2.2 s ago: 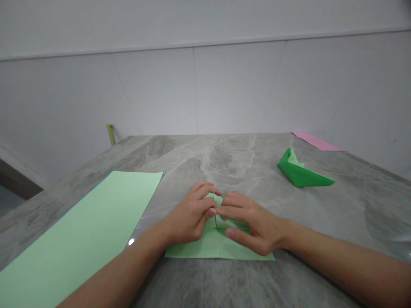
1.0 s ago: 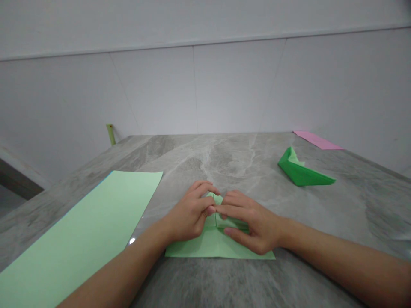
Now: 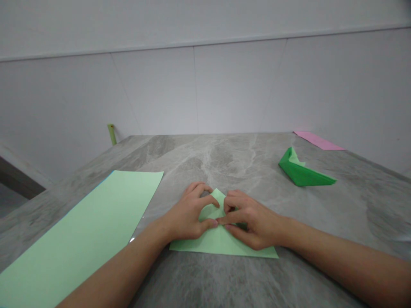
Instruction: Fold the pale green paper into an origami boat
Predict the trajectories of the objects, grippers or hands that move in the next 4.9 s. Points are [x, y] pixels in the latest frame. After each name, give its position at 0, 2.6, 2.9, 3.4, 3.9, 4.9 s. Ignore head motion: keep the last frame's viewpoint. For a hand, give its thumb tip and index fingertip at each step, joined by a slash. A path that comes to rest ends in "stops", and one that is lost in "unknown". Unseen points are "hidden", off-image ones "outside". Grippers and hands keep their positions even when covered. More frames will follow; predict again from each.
pale green folded paper: [220, 228] [213, 228] [219, 231] [213, 227] [214, 233] [222, 245]
right hand: [230, 227]/[218, 230] [224, 230]/[216, 233] [224, 230]/[218, 234] [226, 230]/[215, 230] [226, 236]/[215, 236] [222, 205]/[231, 210]

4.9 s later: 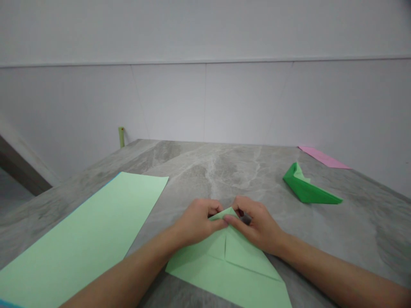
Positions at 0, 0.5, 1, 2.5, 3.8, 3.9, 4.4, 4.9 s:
pale green folded paper: [225, 257] [228, 259] [226, 258] [230, 254] [233, 266] [233, 268] [235, 269] [235, 274]
left hand: [230, 221]/[224, 224] [230, 223]/[231, 212] [231, 221]/[229, 202] [233, 223]/[223, 235] [233, 231]/[227, 238] [234, 234]/[229, 239] [235, 241]/[231, 243] [237, 243]/[230, 248]

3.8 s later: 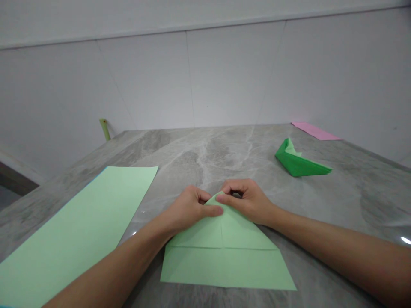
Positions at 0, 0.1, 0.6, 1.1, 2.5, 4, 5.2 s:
pale green folded paper: [223, 244] [223, 245] [225, 247] [225, 251] [225, 242] [227, 228] [223, 205]
left hand: [223, 211]/[217, 219] [223, 214]/[219, 219] [225, 221]/[222, 223] [226, 223]/[220, 227] [225, 217]/[208, 226] [224, 225]/[215, 226] [221, 225]/[230, 201]
right hand: [217, 198]/[222, 205] [217, 198]/[222, 206] [216, 202]/[223, 207] [218, 197]/[222, 208] [217, 199]/[232, 208] [219, 191]/[221, 198] [226, 184]/[229, 163]

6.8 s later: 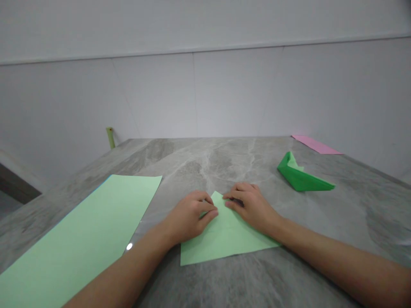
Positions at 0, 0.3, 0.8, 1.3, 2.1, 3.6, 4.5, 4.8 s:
pale green folded paper: [223, 231] [224, 232] [223, 235] [222, 235] [221, 234] [230, 249] [231, 243] [225, 249]
left hand: [217, 214]/[219, 216] [219, 225]/[226, 212] [218, 220]/[225, 208] [218, 225]/[223, 202] [216, 226]/[216, 196] [219, 212]/[215, 217] [223, 227]/[216, 234] [219, 218]/[208, 230]
right hand: [227, 203]/[222, 200] [226, 205]/[221, 202] [228, 206]/[222, 209] [226, 211]/[219, 211] [230, 211]/[211, 199] [220, 208]/[223, 212] [221, 204]/[224, 206] [219, 210]/[226, 214]

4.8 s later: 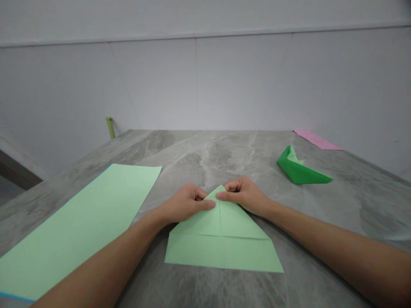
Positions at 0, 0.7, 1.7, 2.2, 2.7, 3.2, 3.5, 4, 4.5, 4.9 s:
pale green folded paper: [221, 234] [217, 243] [222, 236] [221, 235] [220, 236] [217, 238] [216, 240] [216, 240] [215, 243] [215, 245]
left hand: [217, 205]/[206, 217] [220, 213]/[213, 218] [219, 224]/[211, 224] [218, 223]/[213, 222] [217, 221]/[212, 223] [222, 209]/[208, 219] [220, 213]/[208, 220] [220, 206]/[217, 217] [221, 210]/[216, 218] [219, 213]/[215, 219]
right hand: [217, 198]/[224, 203] [215, 198]/[219, 203] [217, 194]/[219, 198] [215, 205]/[218, 205] [213, 210]/[219, 211] [215, 204]/[217, 206] [215, 199]/[216, 203] [214, 200]/[217, 204] stops

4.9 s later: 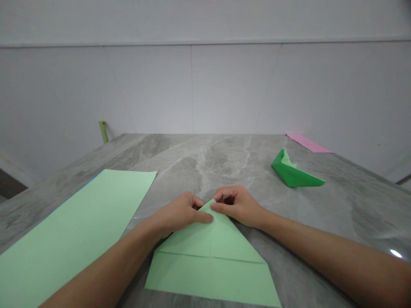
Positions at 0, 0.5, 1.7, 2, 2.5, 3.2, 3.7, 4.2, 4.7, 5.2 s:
pale green folded paper: [211, 254] [211, 253] [211, 250] [213, 249] [198, 210] [198, 204] [199, 201] [200, 201] [203, 204] [213, 207]
left hand: [215, 220]/[211, 226] [215, 214]/[212, 224] [215, 225]/[211, 226] [215, 225]/[209, 228] [198, 191]/[196, 194] [197, 199]/[203, 199] [199, 203]/[204, 197] [203, 207]/[205, 210] [203, 207]/[214, 207] [202, 207]/[211, 210]
right hand: [210, 209]/[212, 210] [209, 209]/[213, 210] [211, 207]/[215, 208] [211, 206]/[215, 208] [212, 203]/[217, 203] [214, 209]/[209, 195] [210, 218]/[207, 202] [210, 213]/[207, 210] [217, 196]/[211, 193] [225, 192]/[217, 191]

